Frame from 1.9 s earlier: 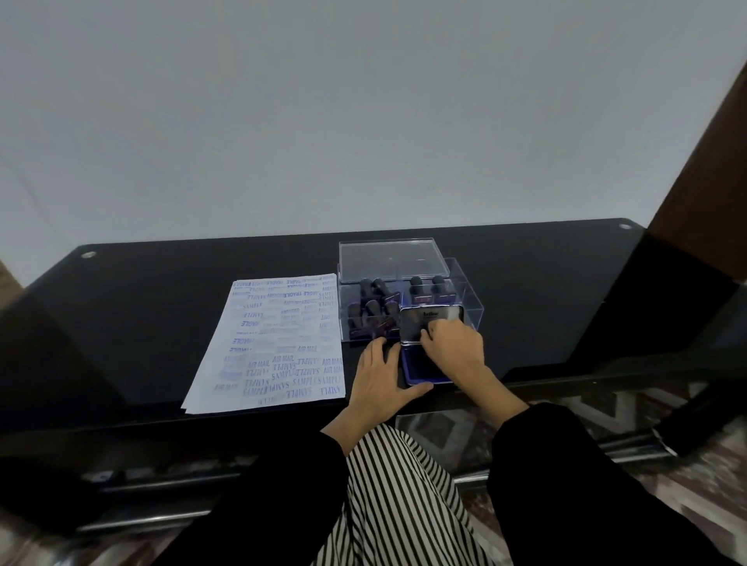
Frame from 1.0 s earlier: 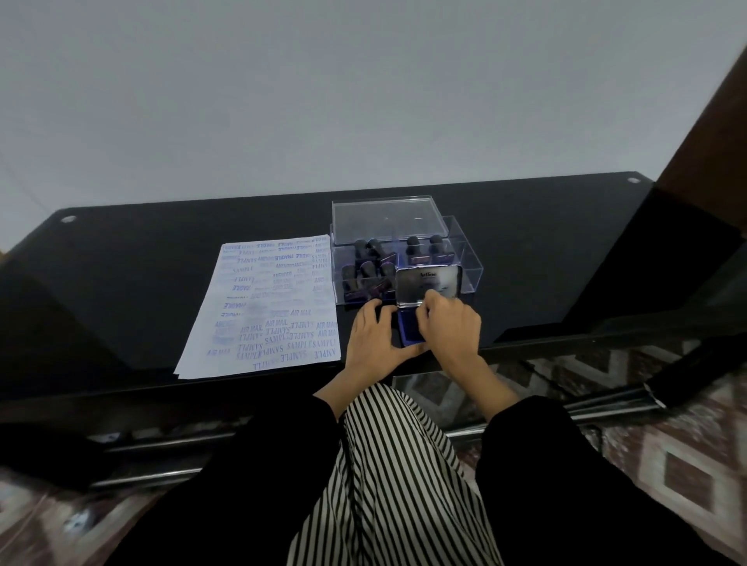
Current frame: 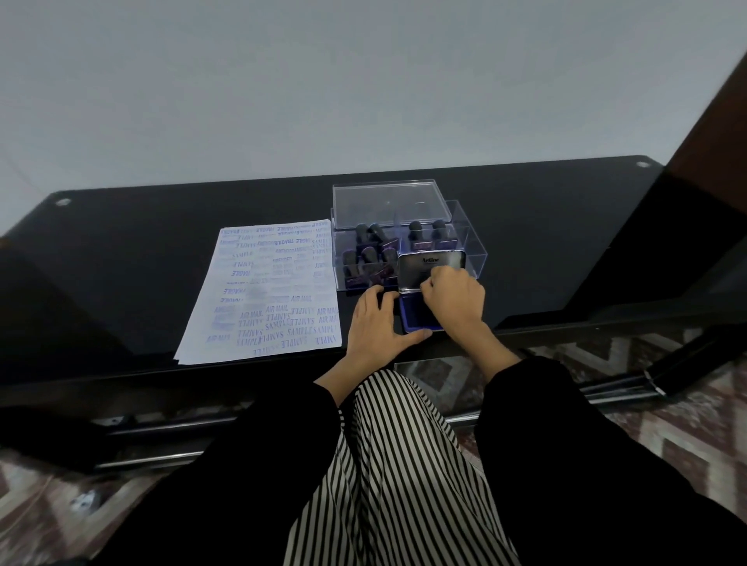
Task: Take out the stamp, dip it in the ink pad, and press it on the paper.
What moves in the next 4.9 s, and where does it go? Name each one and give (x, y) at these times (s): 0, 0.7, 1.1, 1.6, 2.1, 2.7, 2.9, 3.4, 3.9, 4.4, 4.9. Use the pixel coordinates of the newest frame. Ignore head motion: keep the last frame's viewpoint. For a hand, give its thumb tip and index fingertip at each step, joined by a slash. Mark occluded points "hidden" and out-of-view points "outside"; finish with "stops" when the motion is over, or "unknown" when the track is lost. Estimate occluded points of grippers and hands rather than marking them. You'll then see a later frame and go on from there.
black-handled rubber stamp: hidden hidden hidden (347, 230) (219, 250) (214, 263) stops
left hand: (427, 328)/(393, 290) (428, 328)/(394, 290) (430, 331)/(395, 290) (256, 253)/(253, 242) (213, 281)/(184, 261) (210, 286)/(185, 265) (210, 282)/(186, 266) (204, 284)/(187, 265) (211, 284)/(186, 267) stops
right hand: (435, 277)/(438, 289) (432, 280)/(435, 294) (432, 279)/(438, 294) (348, 225)/(354, 244) (217, 228)/(226, 243) (203, 239)/(221, 254) stops

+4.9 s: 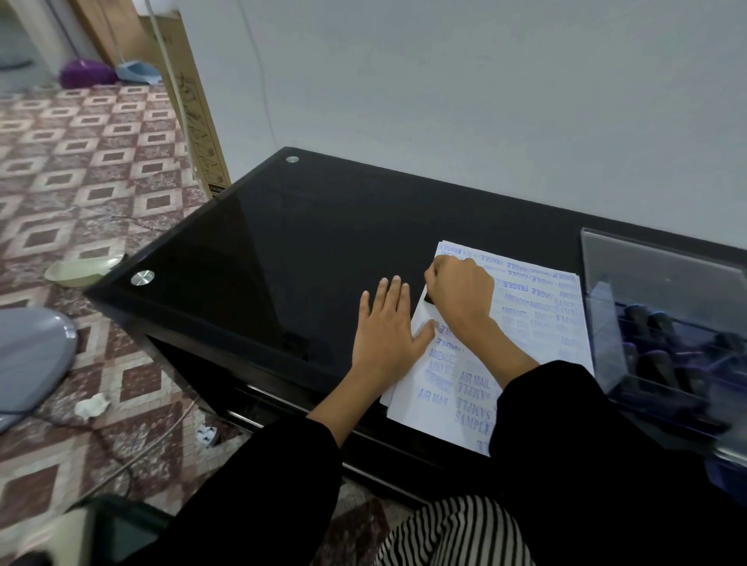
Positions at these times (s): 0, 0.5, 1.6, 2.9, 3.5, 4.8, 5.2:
black-handled rubber stamp: (432, 289) (437, 289) (689, 289) (621, 317) stops
black rubber stamp with purple top: (676, 380) (676, 380) (676, 380) (676, 380) (698, 369) outside outside
left hand: (436, 314)/(403, 277) (434, 315)/(401, 279) (637, 320)/(617, 279) (646, 334)/(623, 281) (691, 354)/(687, 311) outside/(735, 450) outside/(728, 449)
right hand: (439, 258)/(440, 274) (440, 256)/(442, 276) (679, 276)/(676, 283) (691, 348)/(714, 350) (702, 360)/(720, 362) outside outside

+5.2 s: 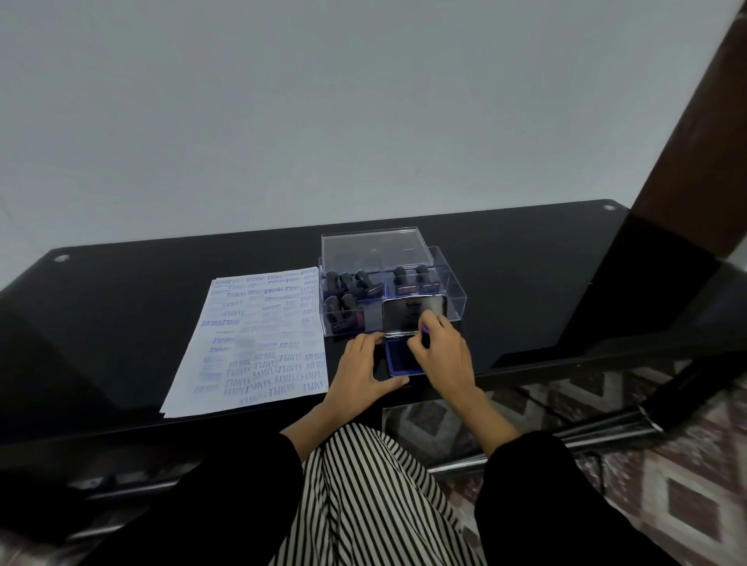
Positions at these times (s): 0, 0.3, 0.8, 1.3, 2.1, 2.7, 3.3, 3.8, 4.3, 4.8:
black rubber stamp with purple top: (426, 337) (427, 341) (421, 328) (423, 331) (427, 340) (294, 296) (198, 317) (198, 323) (197, 332) (208, 322)
left hand: (409, 374)/(386, 331) (408, 374)/(388, 334) (409, 373)/(387, 333) (409, 373)/(388, 333) (409, 371)/(387, 332) (244, 328)/(233, 308) (216, 351)/(175, 337) stops
right hand: (416, 333)/(424, 336) (417, 334)/(424, 339) (417, 320)/(423, 325) (417, 329)/(423, 331) (418, 337)/(424, 338) (282, 288)/(282, 282) (194, 299)/(196, 303) (174, 300)/(187, 311) (173, 305)/(184, 309) (173, 304)/(182, 305)

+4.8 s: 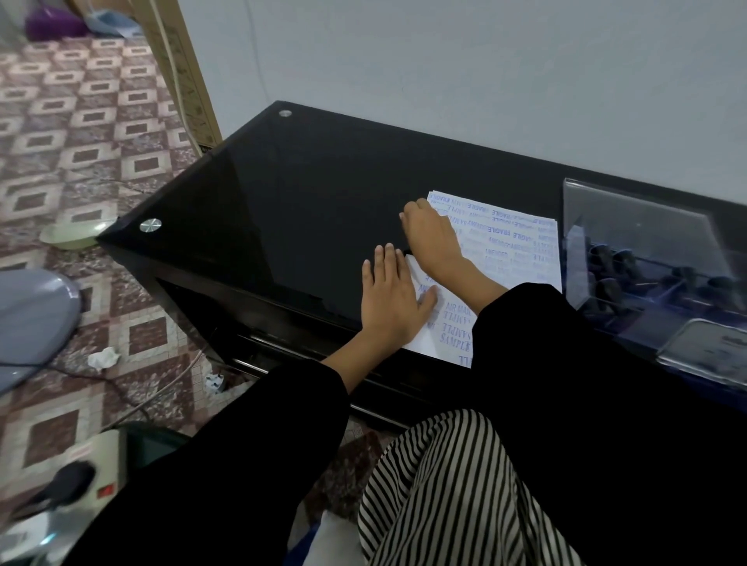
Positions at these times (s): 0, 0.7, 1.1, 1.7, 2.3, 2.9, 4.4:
black rubber stamp with purple top: (429, 242) (456, 235) (516, 230) (706, 253) (673, 298) hidden (650, 314)
black rubber stamp with purple top: (613, 297) (613, 297) (613, 297) (613, 297) (619, 296) (626, 295) outside
left hand: (432, 283)/(395, 246) (432, 284)/(394, 245) (433, 279)/(402, 240) (624, 293)/(611, 257) (653, 320)/(628, 258) (642, 324)/(618, 259) (708, 431)/(649, 350)
right hand: (405, 207)/(407, 211) (468, 196)/(465, 212) (531, 192)/(526, 201) (698, 246)/(707, 238) (665, 288)/(671, 283) (622, 284)/(633, 282) outside

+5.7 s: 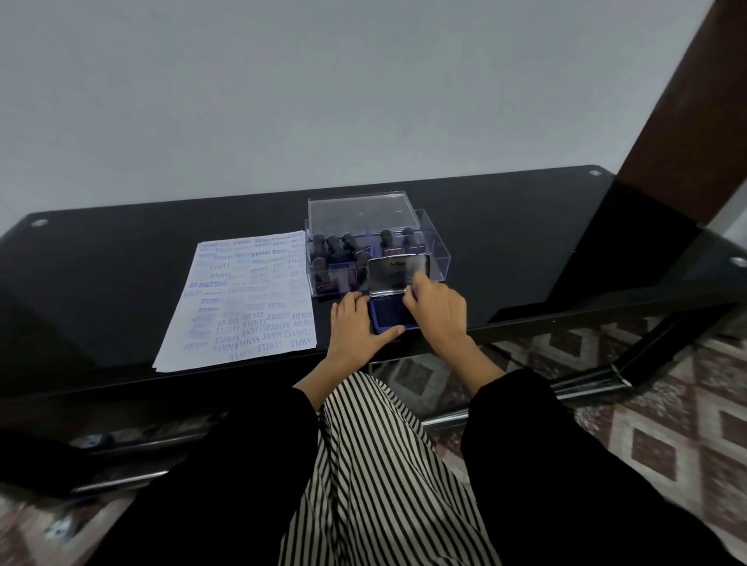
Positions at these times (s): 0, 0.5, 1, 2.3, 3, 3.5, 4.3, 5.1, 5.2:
black rubber stamp with purple top: (416, 295) (416, 294) (410, 287) (318, 232) (176, 280) (171, 286) stops
left hand: (401, 323)/(368, 293) (400, 322)/(367, 292) (400, 322)/(367, 291) (276, 279)/(275, 270) (186, 312)/(166, 294) (169, 314)/(159, 294) (171, 311)/(159, 296) (180, 311)/(159, 297) (183, 313)/(159, 297)
right hand: (412, 282)/(420, 289) (413, 284)/(421, 293) (410, 278)/(417, 286) (314, 228)/(330, 239) (167, 266)/(187, 273) (163, 272)/(182, 279) stops

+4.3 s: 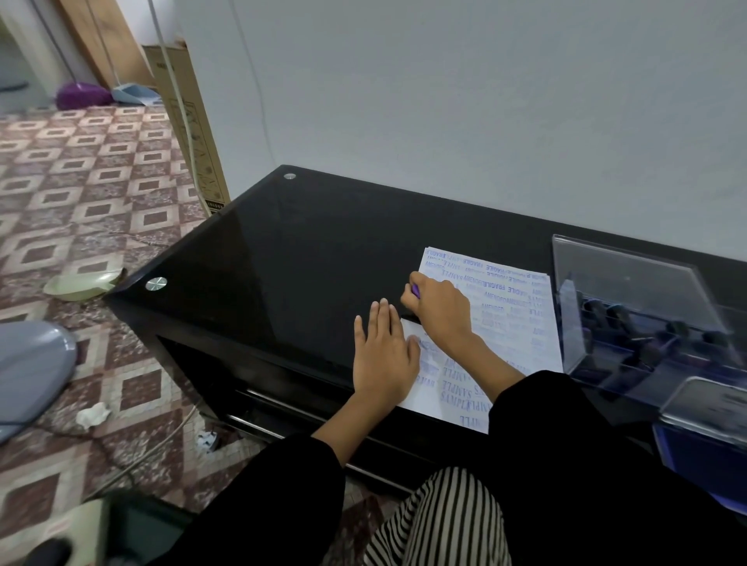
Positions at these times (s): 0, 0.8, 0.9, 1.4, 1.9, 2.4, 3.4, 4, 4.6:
black rubber stamp with purple top: (412, 301) (413, 300) (412, 301) (419, 303) (568, 325) outside outside (744, 429) outside
left hand: (414, 333)/(389, 300) (413, 330)/(389, 301) (412, 331)/(389, 301) (411, 333)/(388, 300) (523, 364)/(514, 330) (682, 453)/(634, 393) (736, 514)/(651, 410) (733, 512)/(648, 406) (737, 514)/(647, 406)
right hand: (410, 283)/(414, 289) (411, 282)/(415, 287) (410, 282)/(415, 287) (411, 286)/(422, 291) (562, 301)/(588, 307) (731, 397)/(745, 416) outside outside/(740, 426) outside

